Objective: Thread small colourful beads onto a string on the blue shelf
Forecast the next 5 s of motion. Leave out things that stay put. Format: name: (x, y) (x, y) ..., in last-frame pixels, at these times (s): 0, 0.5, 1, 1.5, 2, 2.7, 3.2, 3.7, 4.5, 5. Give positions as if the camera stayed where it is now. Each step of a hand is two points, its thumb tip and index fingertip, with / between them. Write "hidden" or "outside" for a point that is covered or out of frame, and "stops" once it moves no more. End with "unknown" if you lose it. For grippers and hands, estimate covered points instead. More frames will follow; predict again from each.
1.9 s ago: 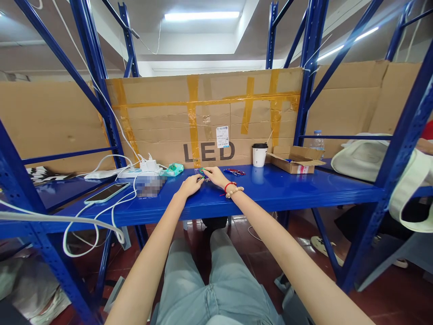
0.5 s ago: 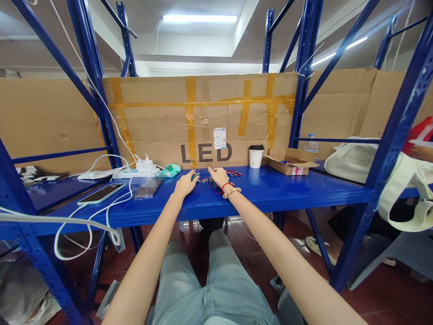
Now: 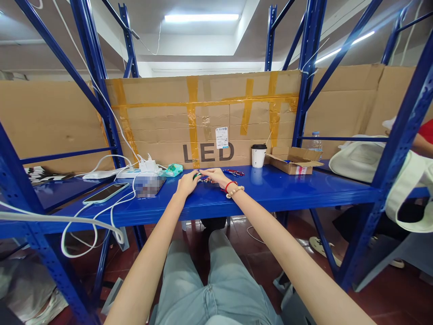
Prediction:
right hand: (199, 171)/(200, 174) (201, 174)/(200, 177) (209, 167)/(207, 168) (211, 169)/(211, 169) (206, 173)/(208, 176) (206, 178)/(208, 177) unknown

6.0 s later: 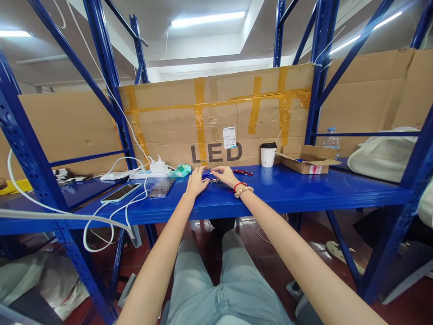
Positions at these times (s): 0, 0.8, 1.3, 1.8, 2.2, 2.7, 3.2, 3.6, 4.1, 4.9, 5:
left hand: (208, 179)/(207, 169) (202, 174)/(203, 173) (204, 175)/(206, 170) (204, 174)/(204, 178) (204, 174)/(204, 179) (207, 175)/(207, 180) (205, 186)/(207, 181) (204, 184)/(206, 180) (205, 175)/(206, 180) (204, 173)/(205, 178) (203, 172)/(205, 177)
right hand: (213, 172)/(211, 171) (210, 173)/(208, 172) (212, 172)/(209, 171) (208, 177)/(207, 176) (206, 181)/(207, 184) (207, 182)/(209, 185) (206, 180)/(207, 183) (207, 180)/(208, 184) (208, 181)/(211, 185) (207, 177)/(205, 180) (206, 177)/(204, 178)

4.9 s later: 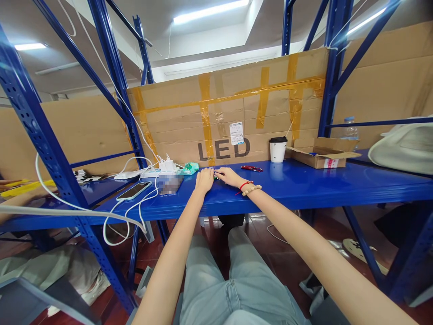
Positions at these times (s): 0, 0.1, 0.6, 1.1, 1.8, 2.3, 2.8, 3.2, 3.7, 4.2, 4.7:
right hand: (215, 173)/(213, 177) (214, 173)/(212, 175) (214, 176)/(219, 180) (216, 173)/(220, 179) (221, 164)/(219, 170) (226, 168)/(226, 169) (218, 166)/(219, 173) stops

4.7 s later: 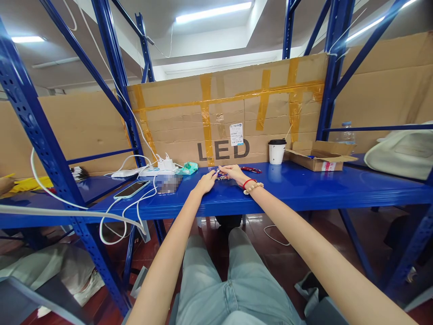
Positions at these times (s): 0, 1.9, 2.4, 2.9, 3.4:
left hand: (217, 173)/(219, 175) (217, 181)/(212, 182) (213, 181)/(212, 182) stops
right hand: (218, 167)/(218, 171) (214, 189)/(222, 186) (222, 194)/(224, 185) (221, 192)/(223, 187) (236, 197)/(220, 191)

